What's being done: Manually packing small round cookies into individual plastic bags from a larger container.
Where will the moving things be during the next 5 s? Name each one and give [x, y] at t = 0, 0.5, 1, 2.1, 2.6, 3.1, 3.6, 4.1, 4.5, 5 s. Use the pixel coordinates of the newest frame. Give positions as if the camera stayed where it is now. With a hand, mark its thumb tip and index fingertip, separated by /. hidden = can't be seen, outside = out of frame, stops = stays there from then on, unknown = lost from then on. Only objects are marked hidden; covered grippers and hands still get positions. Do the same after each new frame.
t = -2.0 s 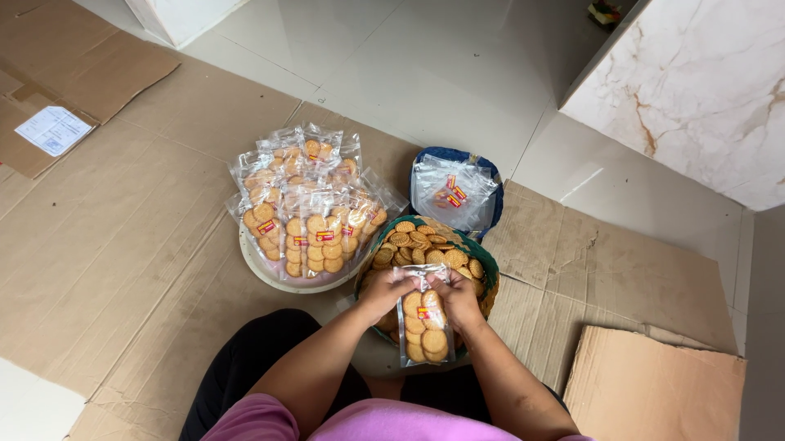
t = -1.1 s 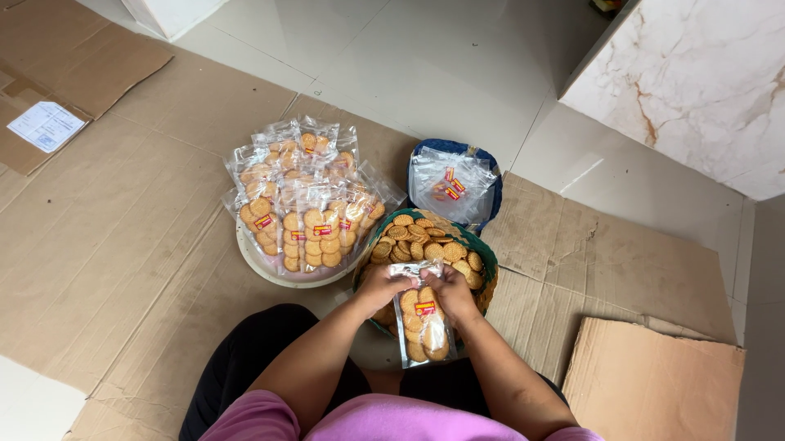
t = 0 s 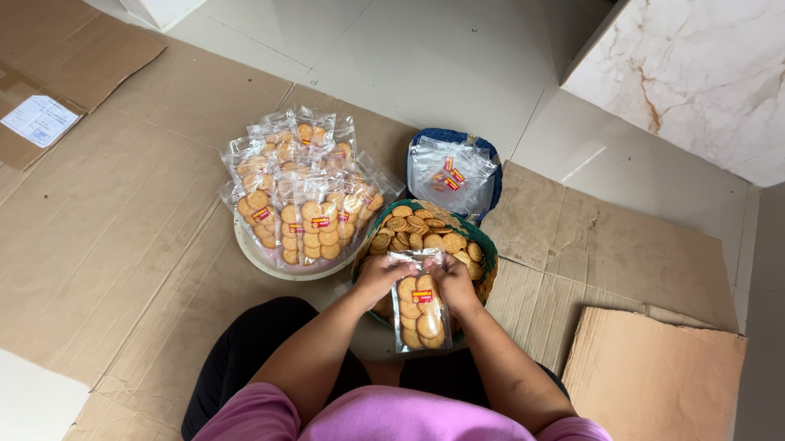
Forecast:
left hand: [417, 269]/[417, 267] [416, 274]/[414, 270] [405, 259]/[403, 266] [411, 268]/[409, 268] [406, 262]/[406, 261] [401, 258]/[399, 259] [406, 256]/[410, 258] [400, 250]/[403, 256] [409, 258]/[409, 259] [404, 247]/[400, 254]
right hand: [422, 262]/[426, 268] [414, 267]/[425, 265] [438, 253]/[433, 265] [416, 267]/[426, 266] [431, 257]/[430, 267] [436, 255]/[439, 262] [430, 253]/[432, 263] [427, 255]/[431, 265] [425, 255]/[428, 264] [439, 245]/[431, 256]

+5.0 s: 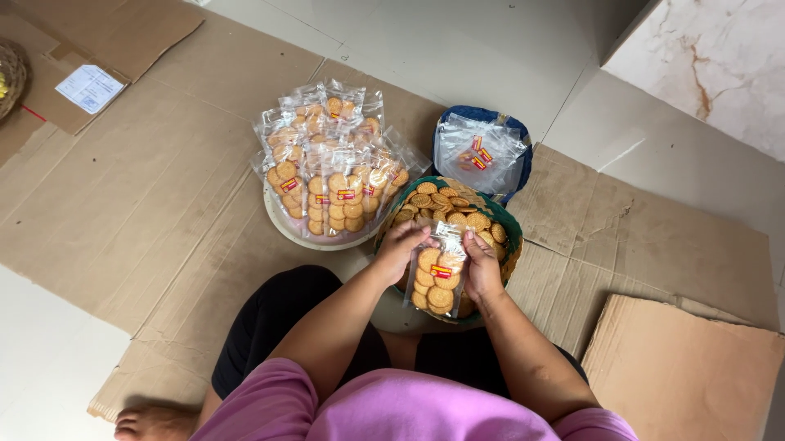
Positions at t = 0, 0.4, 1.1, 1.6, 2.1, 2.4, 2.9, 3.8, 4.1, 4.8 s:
clear plastic bag filled with cookies: [438, 271] [436, 280] [423, 281] [438, 285] [438, 279] [443, 289] [442, 282] [444, 280] [445, 277] [448, 273]
left hand: [431, 227]/[426, 234] [441, 247]/[440, 242] [422, 241]/[423, 247] [434, 257]/[435, 251] [433, 243]/[433, 245] [437, 260]/[440, 255] [429, 242]/[427, 240] [440, 247]/[441, 243] [423, 236]/[420, 226] [240, 167]/[235, 168]
right hand: [467, 227]/[458, 238] [446, 237]/[446, 246] [441, 240]/[438, 248] [433, 250]/[439, 251] [456, 237]/[449, 244] [433, 252]/[443, 249] [457, 238]/[449, 246] [456, 243]/[453, 242] [462, 238]/[457, 241] [463, 234]/[462, 240]

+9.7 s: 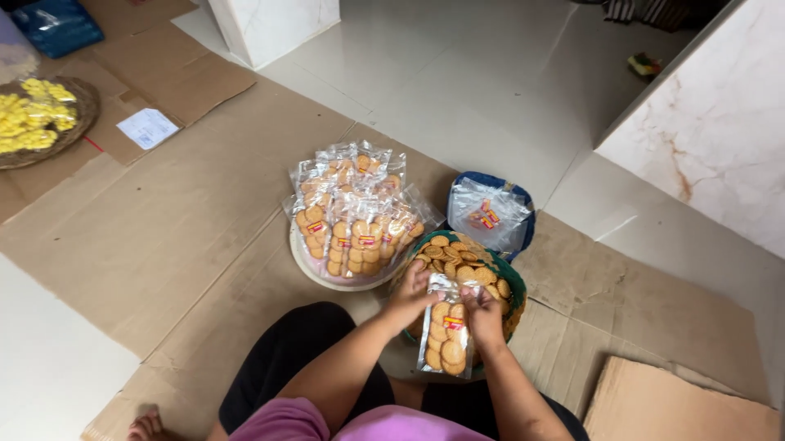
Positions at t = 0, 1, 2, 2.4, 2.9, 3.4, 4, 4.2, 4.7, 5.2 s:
clear plastic bag filled with cookies: [446, 327] [433, 323] [414, 265] [282, 222] [312, 240] stops
left hand: [442, 289]/[420, 258] [435, 286]/[433, 291] [395, 272]/[393, 261] [278, 237]/[268, 223] [308, 254]/[289, 231] [359, 270]/[356, 266] [466, 258]/[472, 246] [489, 242]/[491, 221] [466, 237]/[474, 200] [465, 225]/[474, 215]
right hand: [459, 289]/[457, 296] [459, 292]/[459, 305] [467, 290]/[465, 277] [462, 295]/[457, 288] [456, 298]/[452, 293] [433, 317]/[430, 312] [426, 340]/[423, 341] [423, 340]/[412, 332] [414, 340]/[420, 342] [478, 276]/[456, 278]

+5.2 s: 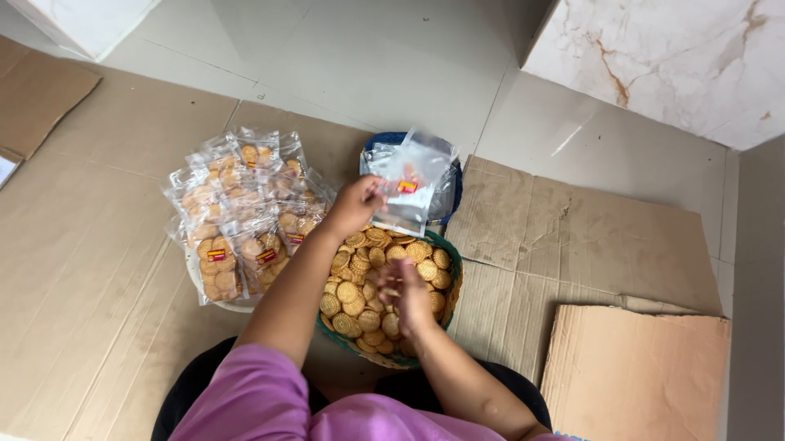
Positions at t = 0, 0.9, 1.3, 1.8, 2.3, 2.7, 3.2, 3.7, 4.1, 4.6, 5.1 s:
empty clear plastic bag with red label: [407, 184] [326, 313] [335, 320] [328, 321] [348, 315] [352, 324] [360, 323] [356, 299] [346, 286] [335, 279] [338, 281]
left hand: [380, 201]/[388, 186] [314, 276]/[354, 248] [346, 283]/[369, 270] [350, 294]/[373, 279] [353, 315]/[372, 286] [361, 310]/[373, 300] [367, 278]/[388, 290] [350, 261]/[376, 271] [324, 247]/[360, 260] [309, 241]/[349, 252] [316, 240]/[352, 253]
right hand: [402, 257]/[382, 263] [358, 287]/[372, 261] [357, 289]/[360, 266] [355, 300]/[361, 292] [376, 307]/[378, 301] [382, 296]/[386, 302] [394, 306]/[399, 310] [410, 257]/[406, 255] [391, 303]/[396, 278] [396, 303]/[401, 273] [402, 310]/[403, 288]

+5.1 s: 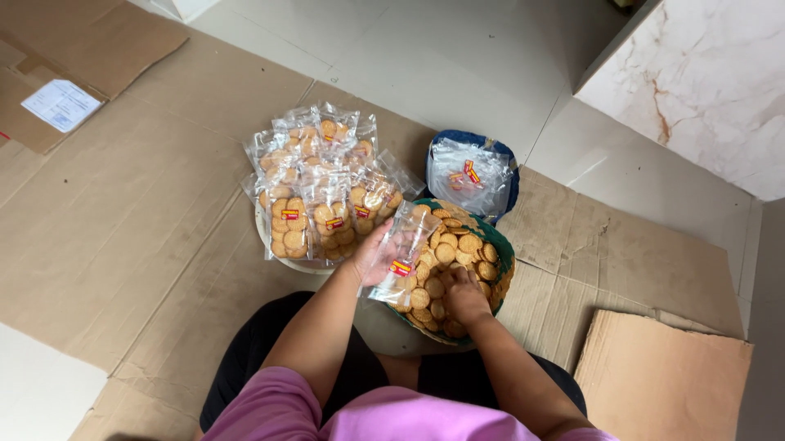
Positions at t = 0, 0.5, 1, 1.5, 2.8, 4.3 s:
empty clear plastic bag with red label: [404, 256] [399, 253] [400, 255] [397, 254] [434, 226] [427, 221]
small round cookie: hidden hidden [452, 279] [484, 236] [472, 223] hidden
left hand: [390, 214]/[418, 232] [385, 214]/[412, 233] [388, 216]/[415, 234] [386, 214]/[413, 234] [427, 248]/[429, 240] [423, 238]/[422, 242]
right hand: [442, 297]/[444, 276] [454, 294]/[453, 284] [452, 284]/[455, 272] [490, 241]/[487, 239] [462, 233]/[473, 234] [451, 322]/[454, 306]

